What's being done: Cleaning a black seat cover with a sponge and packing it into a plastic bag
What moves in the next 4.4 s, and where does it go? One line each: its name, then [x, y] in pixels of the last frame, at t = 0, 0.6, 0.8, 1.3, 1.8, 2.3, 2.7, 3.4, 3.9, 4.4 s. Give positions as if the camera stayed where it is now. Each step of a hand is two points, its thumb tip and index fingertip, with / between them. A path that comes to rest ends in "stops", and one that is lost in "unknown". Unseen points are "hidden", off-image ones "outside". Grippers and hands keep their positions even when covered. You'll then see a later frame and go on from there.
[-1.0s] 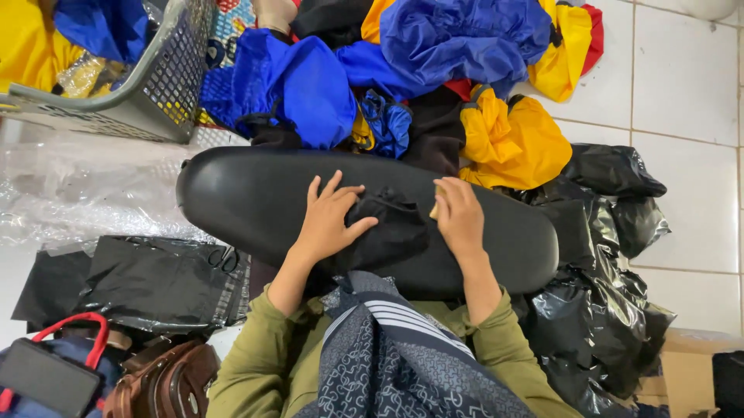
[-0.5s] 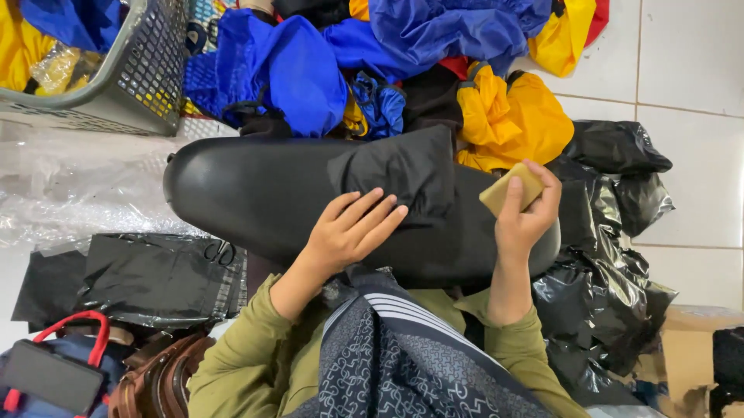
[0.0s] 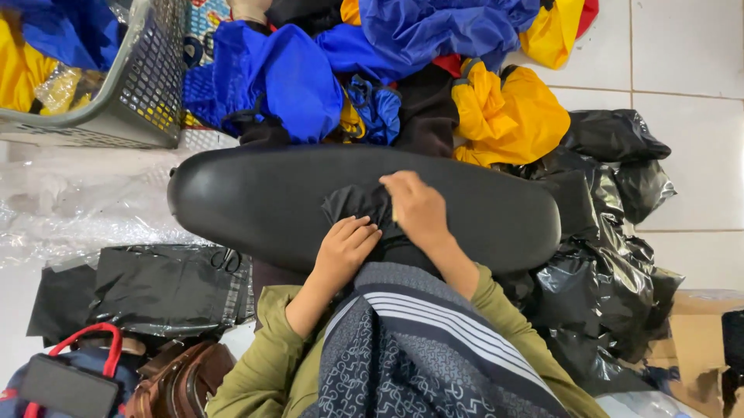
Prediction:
folded black fabric cover: [370, 216] [378, 210] [375, 213] [371, 217] [363, 208] [362, 207] [359, 212] [371, 216] [401, 182] [397, 195]
flat yellow sponge: [466, 210] [429, 231] [447, 259] stops
clear plastic bag: hidden hidden hidden hidden hidden [71, 205] [237, 195] [273, 194] [256, 194] [269, 202]
left hand: [378, 237]/[380, 236] [373, 234]/[379, 233] [373, 233]/[378, 233] [252, 240]/[222, 209] [152, 226]/[139, 214] [28, 206]/[49, 216] [237, 260]/[237, 270] [293, 256]/[256, 197] [295, 207]/[301, 183] [326, 243]/[331, 213]
right hand: [394, 191]/[386, 183] [425, 211]/[425, 208] [434, 249]/[436, 233] [397, 223]/[364, 205] [380, 220]/[359, 199] [384, 224]/[359, 202] [385, 245]/[355, 204] [376, 239]/[352, 203] [404, 214]/[408, 174] [409, 201]/[447, 170]

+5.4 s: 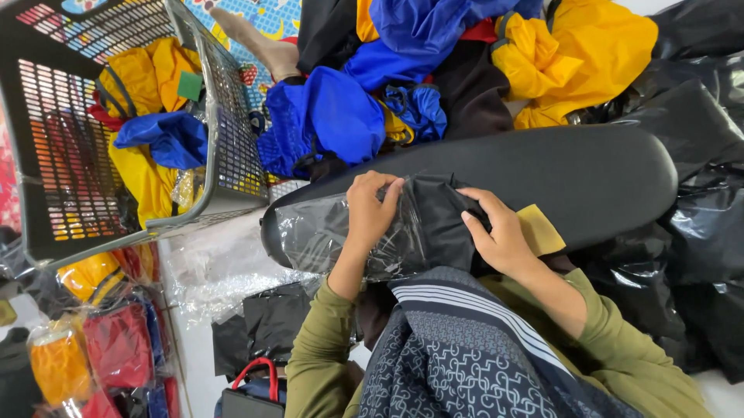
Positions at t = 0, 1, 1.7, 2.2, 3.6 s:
clear plastic bag: [349, 235] [356, 229] [360, 235] [380, 241] [371, 236]
left hand: [401, 181]/[401, 185] [399, 173]/[405, 185] [405, 177]/[412, 187] [428, 185]/[426, 193] [444, 187]/[440, 185]
right hand: [468, 211]/[459, 190] [469, 215]/[443, 208] [469, 219]/[447, 219] [470, 225]/[456, 226] [460, 221]/[428, 221]

